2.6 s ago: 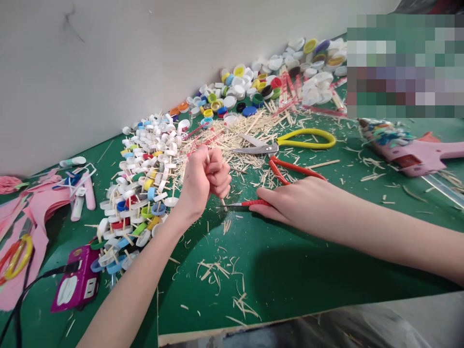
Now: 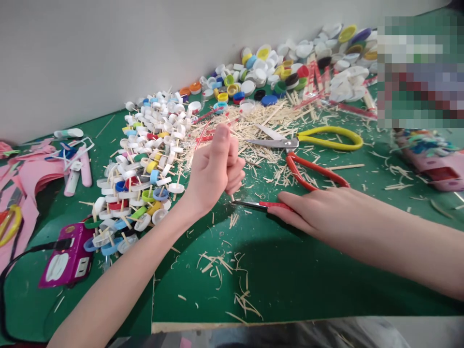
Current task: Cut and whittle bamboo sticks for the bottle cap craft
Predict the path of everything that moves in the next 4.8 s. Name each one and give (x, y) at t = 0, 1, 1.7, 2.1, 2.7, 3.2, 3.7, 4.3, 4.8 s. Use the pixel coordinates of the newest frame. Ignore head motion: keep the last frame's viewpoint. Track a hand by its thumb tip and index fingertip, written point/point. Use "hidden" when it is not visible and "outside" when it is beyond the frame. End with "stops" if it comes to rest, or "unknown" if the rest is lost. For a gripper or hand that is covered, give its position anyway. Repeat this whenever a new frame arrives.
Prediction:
red utility knife: (276, 207) (285, 207) (280, 210) (288, 216) (272, 196) (247, 186) (256, 184) (254, 188) (260, 187)
bamboo stick: (232, 197) (233, 192) (228, 189) (226, 187) (223, 178) (220, 178) (214, 189) hidden hidden
left hand: (233, 117)/(226, 168) (232, 123)/(226, 160) (251, 139)/(248, 170) (208, 121)/(215, 156) (210, 118)/(212, 146) (215, 121)/(221, 143) (211, 124)/(214, 145) (221, 131)/(228, 150) (208, 123)/(223, 139)
right hand: (274, 207)/(289, 212) (282, 210)/(296, 217) (277, 217)/(294, 220) (292, 220)/(298, 220) (279, 200)/(271, 196) (256, 190)/(260, 187) (262, 192)/(271, 188) (251, 196)/(274, 197) (254, 197)/(274, 194)

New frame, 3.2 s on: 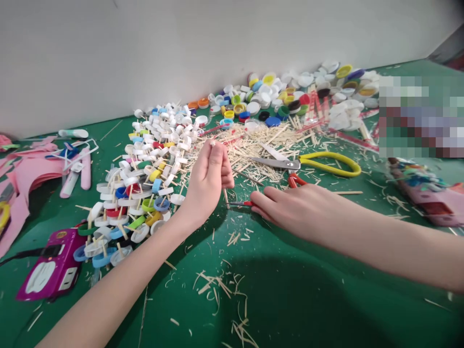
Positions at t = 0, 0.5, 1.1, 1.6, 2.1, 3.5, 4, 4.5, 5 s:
red utility knife: (249, 204) (258, 202) (256, 207) (262, 206) (252, 199) (250, 203) (248, 205) (246, 207) (245, 203)
bamboo stick: (225, 195) (218, 205) hidden hidden hidden (222, 198) (228, 196) (245, 196) (238, 195)
left hand: (226, 141)/(229, 161) (221, 142)/(222, 162) (231, 151)/(235, 170) (219, 142)/(231, 157) (217, 141)/(227, 156) (225, 146)/(233, 159) (234, 146)/(234, 160) (246, 147)/(241, 161) (237, 142)/(238, 157)
right hand: (258, 208)/(261, 205) (264, 212)/(272, 207) (254, 215)/(275, 217) (256, 216)/(275, 215) (251, 204)/(269, 206) (257, 207)/(267, 209) (257, 207)/(264, 208) (256, 214)/(256, 209) (251, 208)/(255, 211)

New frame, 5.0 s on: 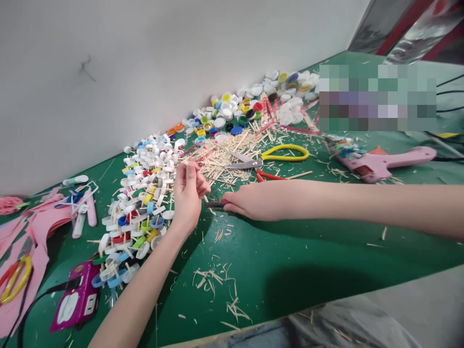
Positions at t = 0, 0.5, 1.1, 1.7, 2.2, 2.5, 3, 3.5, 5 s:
red utility knife: (220, 204) (249, 199) (260, 201) (252, 203) (250, 202) (248, 202) (250, 202) (253, 201) (239, 231)
bamboo stick: (206, 199) (200, 201) (210, 207) (208, 201) (209, 204) (210, 203) (211, 202) (198, 197) (258, 138)
left hand: (193, 162)/(200, 171) (176, 163)/(186, 173) (197, 174)/(198, 182) (218, 185)/(212, 188) (226, 191)/(225, 199) (228, 190)/(229, 195) (227, 188)/(226, 198) (188, 179)/(194, 181) (201, 184)/(209, 188)
right hand: (223, 207)/(232, 208) (240, 204)/(255, 212) (264, 208)/(244, 206) (260, 215)/(241, 208) (261, 215)/(236, 203) (262, 214)/(234, 193) (259, 214)/(233, 194) (258, 210)/(237, 193) (265, 172)/(254, 169)

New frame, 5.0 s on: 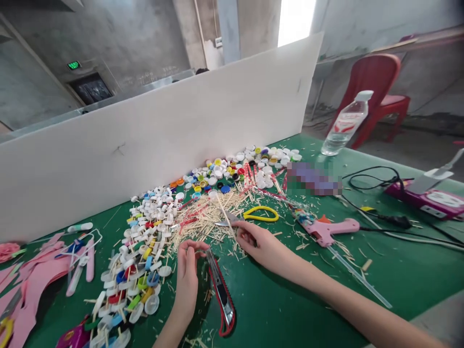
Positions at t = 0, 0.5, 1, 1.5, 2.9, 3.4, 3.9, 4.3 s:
bamboo stick: (227, 218) (232, 211) (216, 218) (209, 225) hidden hidden hidden hidden
red and clear chopstick wrapper: hidden hidden hidden hidden (242, 169) (244, 170) (225, 181) (205, 194)
left hand: (190, 246)/(197, 247) (193, 245)/(199, 249) (197, 244)/(206, 252) (199, 248)/(207, 256) (205, 256)/(212, 261) (203, 254)/(211, 260) (195, 246)/(203, 252) (189, 237)/(193, 225)
right hand: (237, 238)/(231, 232) (243, 214)/(234, 212) (235, 200)/(233, 199) (268, 166)/(267, 169) (241, 187)/(245, 182) (240, 175)/(247, 176) unknown

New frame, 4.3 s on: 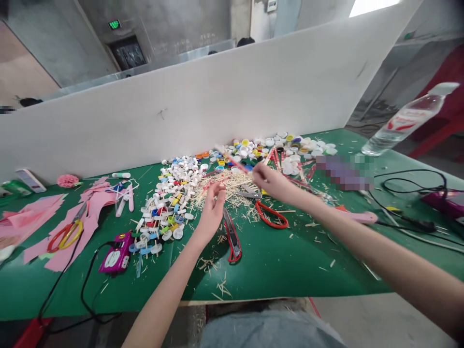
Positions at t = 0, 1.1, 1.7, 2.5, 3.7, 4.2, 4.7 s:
red and clear chopstick wrapper: (238, 162) (222, 205) (235, 212) (253, 225) (222, 192) hidden hidden
bamboo stick: (235, 160) (222, 205) (233, 208) (246, 200) (250, 191) (261, 182) (273, 175)
bamboo stick: (237, 162) (224, 205) (234, 210) (247, 204) (252, 193) (266, 186) (278, 179)
left hand: (222, 189)/(224, 184) (200, 179)/(204, 180) (231, 191)/(234, 192) (247, 202)/(249, 207) (252, 194)/(251, 192) (248, 178)/(251, 175) (250, 170)/(250, 168)
right hand: (254, 175)/(255, 177) (241, 218)/(241, 221) (243, 215)/(240, 219) (257, 191)/(245, 192) (263, 191)/(264, 199) (296, 194)/(288, 197) (337, 197)/(318, 203)

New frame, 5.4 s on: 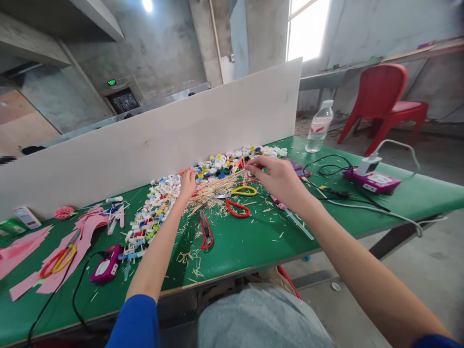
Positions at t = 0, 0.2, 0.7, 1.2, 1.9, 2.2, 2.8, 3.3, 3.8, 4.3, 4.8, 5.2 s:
red utility knife: (206, 230) (206, 230) (206, 230) (206, 230) (203, 230) (208, 228) (203, 211) (206, 203) (208, 204) (201, 222) stops
red and clear chopstick wrapper: (201, 183) (201, 185) (194, 193) (194, 193) hidden hidden hidden hidden hidden hidden hidden hidden
bamboo stick: (225, 181) (215, 186) (207, 191) (177, 176) (183, 191) (183, 193) (175, 196) (178, 200) (189, 215) (188, 210) stops
bamboo stick: (227, 183) (217, 188) (210, 194) (200, 204) (200, 204) hidden hidden hidden hidden hidden hidden hidden
left hand: (194, 173)/(198, 172) (198, 176)/(203, 179) (193, 192)/(197, 193) (184, 193)/(185, 191) (187, 197)/(188, 192) (184, 199)/(189, 197) (176, 195)/(181, 195) (166, 196)/(173, 199) (176, 196)/(181, 205) (179, 193)/(184, 202) stops
right hand: (247, 167)/(246, 172) (236, 169)/(236, 174) (226, 178)/(225, 179) (221, 189)/(219, 185) (200, 220)/(216, 223) (205, 225)/(214, 222) (211, 214)/(208, 210) (211, 207)/(210, 201) (207, 205)/(207, 201) (204, 223)/(204, 220) (214, 219)/(195, 216) (212, 222)/(195, 218)

